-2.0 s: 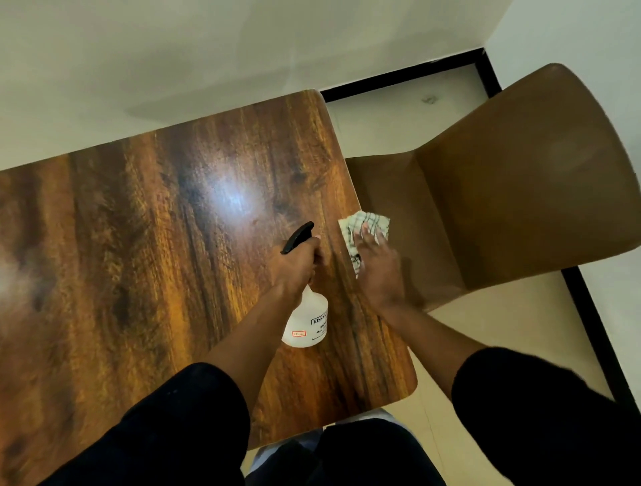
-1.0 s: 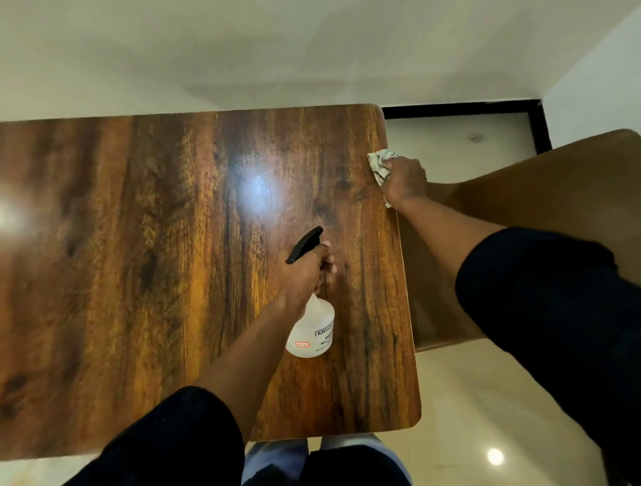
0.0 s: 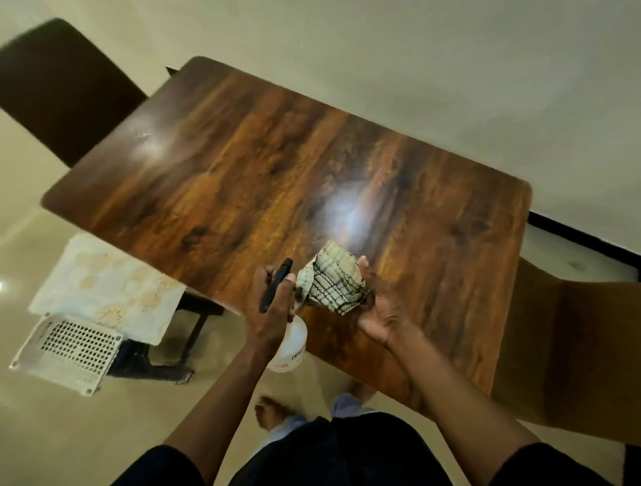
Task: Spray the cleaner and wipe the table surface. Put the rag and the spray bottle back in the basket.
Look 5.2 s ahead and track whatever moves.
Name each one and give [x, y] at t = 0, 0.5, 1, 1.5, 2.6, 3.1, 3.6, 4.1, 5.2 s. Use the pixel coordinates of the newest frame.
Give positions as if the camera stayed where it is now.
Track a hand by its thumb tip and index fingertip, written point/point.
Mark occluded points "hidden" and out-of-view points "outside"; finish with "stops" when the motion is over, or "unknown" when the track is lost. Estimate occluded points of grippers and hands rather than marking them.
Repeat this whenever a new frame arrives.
white spray bottle with black nozzle: [285, 332] [148, 396] [87, 406] [38, 372] [76, 347] [70, 352] stops
checked cloth rag: [332, 280] [207, 307] [130, 327] [80, 318] [74, 303] [12, 314] outside outside [67, 349]
left hand: [291, 277]/[283, 281] [124, 355]/[115, 366] [41, 403]/[37, 404] outside [50, 339]/[46, 340] outside outside outside [36, 355]/[38, 359]
right hand: [354, 261]/[335, 266] [197, 334]/[199, 301] [107, 342]/[107, 313] [61, 307]/[34, 298] [52, 292]/[25, 288] outside outside outside [48, 338]/[38, 325]

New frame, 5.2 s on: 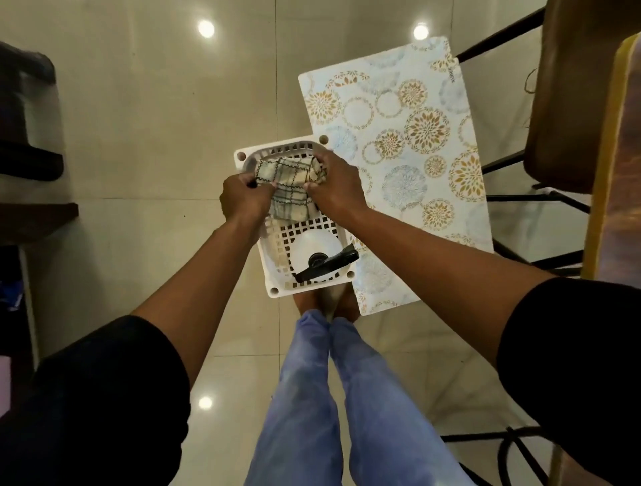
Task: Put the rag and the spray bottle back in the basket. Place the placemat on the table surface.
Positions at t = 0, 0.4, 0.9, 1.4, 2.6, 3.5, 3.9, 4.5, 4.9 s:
white placemat with gold and blue circles: [401, 170] [401, 170] [401, 170] [390, 174] [405, 173] [400, 170] [415, 150] [277, 16] outside
left hand: [275, 184]/[268, 181] [267, 181]/[252, 154] [403, 244]/[417, 216] [378, 297]/[358, 303] [398, 292]/[388, 271] [406, 277]/[406, 298] [470, 281]/[460, 230] [270, 313]/[158, 202] [283, 288]/[283, 164]
right hand: [307, 186]/[311, 150] [326, 178]/[327, 153] [435, 251]/[432, 242] [411, 292]/[416, 308] [424, 305]/[434, 290] [428, 288]/[433, 273] [439, 298]/[437, 274] [487, 342]/[503, 277] outside

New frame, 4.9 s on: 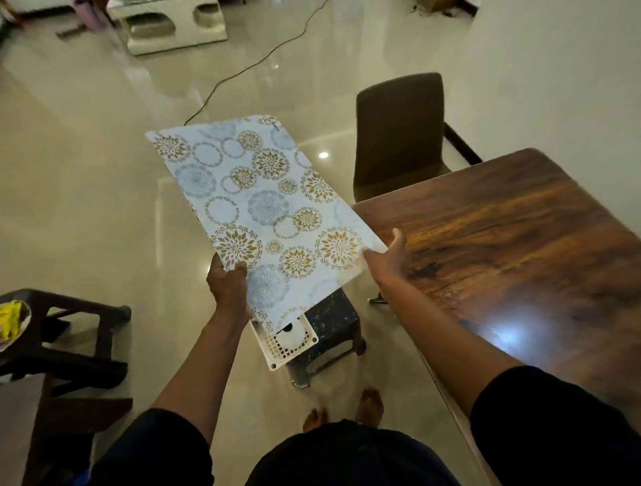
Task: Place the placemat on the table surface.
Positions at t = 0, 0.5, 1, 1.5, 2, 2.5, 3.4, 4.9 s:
white placemat with gold and blue circles: [268, 208] [352, 244] [476, 300] outside outside outside outside outside
left hand: [243, 268]/[237, 248] [297, 279]/[297, 262] [398, 305]/[399, 289] [515, 369]/[523, 360] [591, 421]/[594, 418] [619, 375]/[629, 378] outside outside
right hand: [364, 247]/[395, 230] [426, 283]/[431, 272] [548, 374]/[565, 371] outside outside outside outside outside

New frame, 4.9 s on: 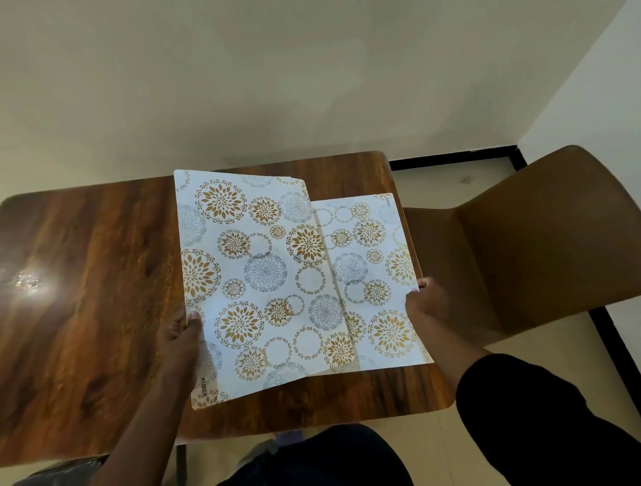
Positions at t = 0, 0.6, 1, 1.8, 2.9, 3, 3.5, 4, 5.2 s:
white placemat with gold and blue circles: [366, 279] [362, 277] [363, 276] [356, 278] [294, 291] [294, 291] [294, 291] [294, 291] hidden
white placemat with gold and blue circles: [264, 281] [258, 284] [261, 285] [258, 289] [90, 306] [67, 310] [24, 314] [5, 317] outside
left hand: [196, 316]/[207, 311] [192, 325]/[200, 315] [196, 327]/[206, 319] [194, 334]/[203, 324] [9, 349]/outside [0, 360]/outside [0, 401]/outside [28, 398]/outside [38, 389]/outside
right hand: [416, 290]/[417, 285] [412, 290]/[417, 281] [398, 294]/[402, 271] [369, 300]/[366, 280] [166, 307]/[167, 294] [144, 310]/[145, 298] [83, 318]/[84, 306] [60, 324]/[68, 296] [63, 315]/[56, 284]

